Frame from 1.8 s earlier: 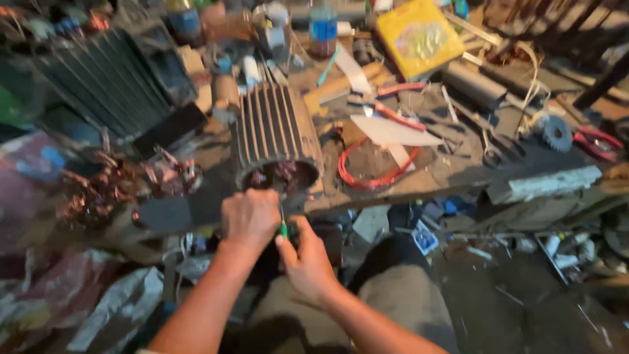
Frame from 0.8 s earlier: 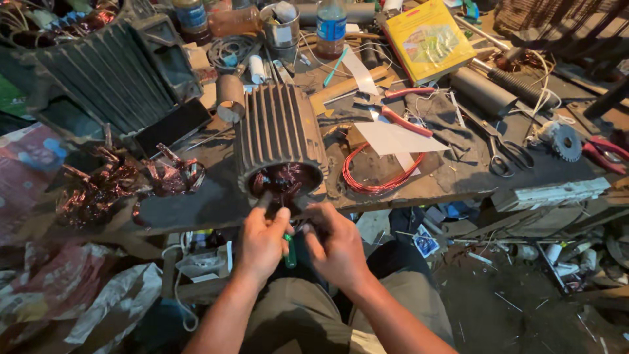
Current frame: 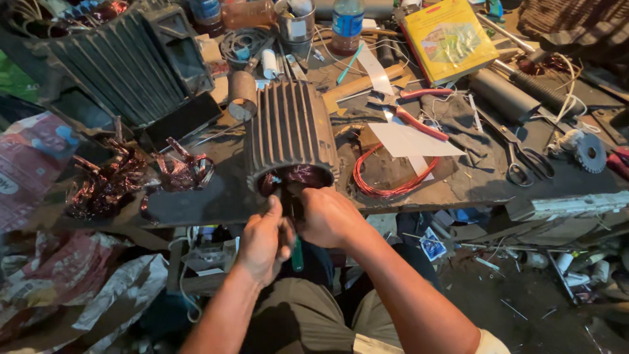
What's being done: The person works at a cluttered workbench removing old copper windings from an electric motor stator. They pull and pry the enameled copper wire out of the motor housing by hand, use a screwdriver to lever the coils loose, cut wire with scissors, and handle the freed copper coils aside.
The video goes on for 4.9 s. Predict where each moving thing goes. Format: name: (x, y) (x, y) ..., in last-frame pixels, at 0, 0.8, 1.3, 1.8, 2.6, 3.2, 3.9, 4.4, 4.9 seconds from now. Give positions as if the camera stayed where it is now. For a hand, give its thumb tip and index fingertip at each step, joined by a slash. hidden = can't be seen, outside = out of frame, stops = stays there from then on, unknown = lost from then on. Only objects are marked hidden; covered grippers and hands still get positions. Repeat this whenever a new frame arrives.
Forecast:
long green-handled screwdriver: (296, 246) (296, 246) (296, 246) (296, 246) (296, 246) (296, 246) (292, 229) (322, 279) (347, 269)
left hand: (274, 193)/(287, 225) (284, 203)/(291, 220) (309, 217)/(300, 235) (300, 198)/(301, 228) (306, 203)/(296, 223) (297, 205)/(299, 194) (288, 209)/(293, 218) (275, 197)/(273, 239) (274, 199)/(276, 241)
right hand: (299, 223)/(300, 205) (293, 220)/(305, 215) (307, 228)/(311, 216) (303, 215)/(309, 220) (307, 225)/(308, 217) (307, 223)/(315, 218) (289, 246)/(301, 225) (327, 324)/(331, 305) (363, 310)/(351, 267)

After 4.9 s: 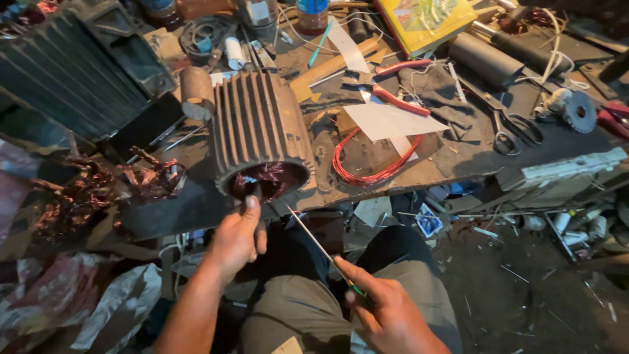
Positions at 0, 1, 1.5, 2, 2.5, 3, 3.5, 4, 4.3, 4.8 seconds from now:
long green-handled screwdriver: (334, 264) (319, 239) (313, 236) (311, 238) (320, 237) (314, 237) (309, 238) (321, 245) (326, 251) (327, 250)
left hand: (252, 199)/(260, 242) (255, 201)/(261, 245) (230, 201)/(256, 210) (276, 218)/(265, 194) (281, 221)/(267, 193) (277, 228)/(268, 233) (272, 227)/(265, 208) (261, 226)/(258, 218) (267, 228)/(258, 229) (271, 222)/(266, 196)
right hand: (355, 302)/(339, 260) (348, 278)/(328, 243) (339, 284)/(320, 245) (334, 285)/(320, 247) (346, 285)/(334, 245) (341, 289)/(329, 247) (335, 291)/(317, 248) (351, 299)/(334, 256) (350, 283)/(334, 257) (341, 270)/(326, 253)

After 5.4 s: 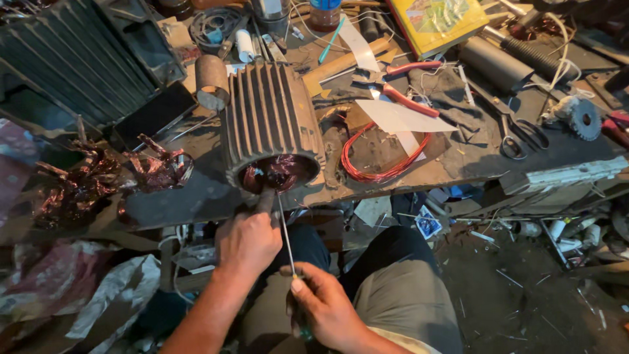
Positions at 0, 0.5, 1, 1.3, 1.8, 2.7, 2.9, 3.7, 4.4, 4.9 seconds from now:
long green-handled screwdriver: (291, 262) (283, 232) (283, 227) (285, 229) (285, 229) (285, 229) (285, 229) (284, 221) stops
left hand: (273, 220)/(266, 216) (269, 221)/(264, 227) (266, 222)/(262, 228) (268, 227)/(271, 193) (265, 229)/(274, 185) (277, 232)/(273, 240) (273, 225)/(271, 232) (273, 227)/(266, 230) (248, 163)/(232, 147) (237, 104)/(221, 95)
right hand: (292, 281)/(280, 273) (280, 229)/(272, 233) (289, 221)/(286, 222) (305, 196)/(318, 187) (287, 193)/(315, 164) (294, 187)/(318, 154) (294, 188)/(329, 138) (286, 229)/(285, 232) (343, 147)/(337, 146) (294, 32)/(280, 62)

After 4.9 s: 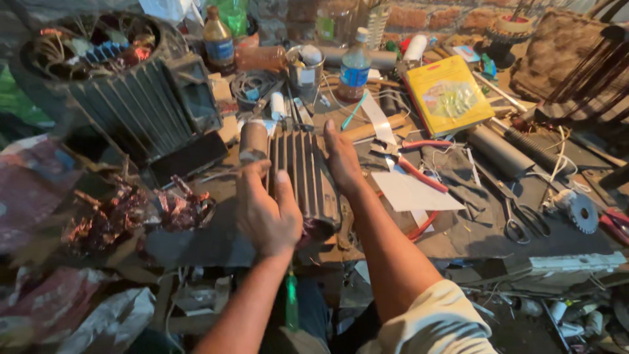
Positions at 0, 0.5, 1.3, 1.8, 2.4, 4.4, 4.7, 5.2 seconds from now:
small finned motor stator: (298, 182) (277, 206) (223, 235) (200, 244) (197, 249) (215, 238) (233, 234) (269, 205)
loop of red copper wire: (408, 214) (408, 214) (393, 236) (395, 212) stops
left hand: (271, 169)/(257, 160) (253, 153)/(255, 153) (204, 195)/(197, 177) (171, 216)/(180, 196) (163, 214)/(169, 195) (190, 208)/(189, 189) (217, 195)/(211, 179) (252, 166)/(263, 163)
right hand: (327, 112)/(310, 132) (314, 214)/(327, 204) (379, 284)/(388, 270) (328, 244)/(315, 225) (324, 210)/(312, 214) (335, 259)/(302, 239) (343, 245)/(327, 231) (271, 238)/(301, 197)

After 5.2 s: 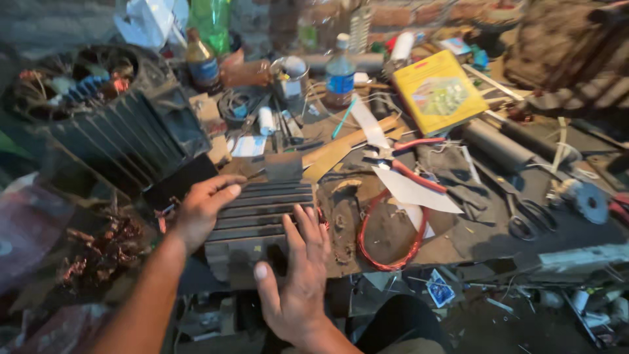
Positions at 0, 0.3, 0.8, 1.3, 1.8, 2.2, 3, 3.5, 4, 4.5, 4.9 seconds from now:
small finned motor stator: (261, 224) (253, 230) (268, 214) (268, 217) (276, 203) stops
long green-handled screwdriver: hidden hidden (250, 316) (250, 316) (250, 316) (250, 316) (280, 306) (279, 319) stops
left hand: (239, 189)/(251, 183) (233, 203)/(226, 201) (229, 195)/(228, 209) (235, 190)/(257, 194) (250, 196)/(251, 191) (240, 199)/(235, 203) (264, 255)/(235, 201) (276, 280)/(277, 271) (274, 288)/(279, 248) (281, 283)/(278, 291) (281, 290)/(280, 293)
right hand: (260, 264)/(288, 218) (281, 212)/(307, 177) (311, 180)/(328, 158) (283, 239)/(311, 199) (306, 199)/(305, 175) (327, 204)/(322, 191) (274, 280)/(286, 259) (302, 249)/(324, 222) (297, 249)/(322, 208) (303, 247)/(323, 208) (310, 248)/(327, 204)

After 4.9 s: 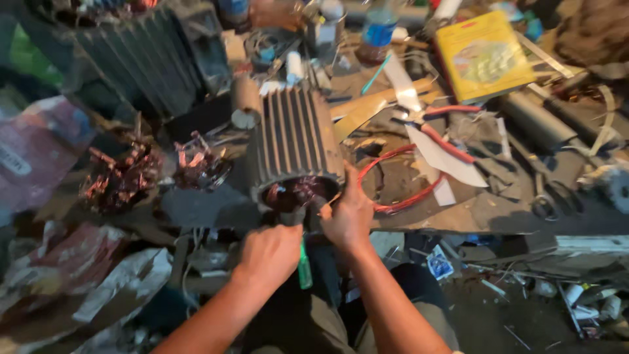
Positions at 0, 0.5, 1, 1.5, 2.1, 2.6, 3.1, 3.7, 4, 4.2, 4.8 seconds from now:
left hand: (292, 240)/(290, 243) (294, 235)/(288, 233) (289, 243)/(284, 236) (293, 227)/(282, 245) (299, 221)/(295, 237) (286, 214)/(295, 218) (262, 209)/(264, 233) (295, 230)/(292, 219) (292, 231)/(281, 240) (288, 233)/(281, 239) (276, 239)/(289, 205)
right hand: (324, 203)/(349, 160) (323, 242)/(327, 233) (301, 241)/(311, 204) (313, 231)/(316, 214) (305, 233)/(312, 215) (298, 235)/(290, 202) (317, 243)/(329, 207) (316, 243)/(303, 214) (316, 243)/(307, 216) (315, 240)/(310, 218) (315, 235)/(312, 214)

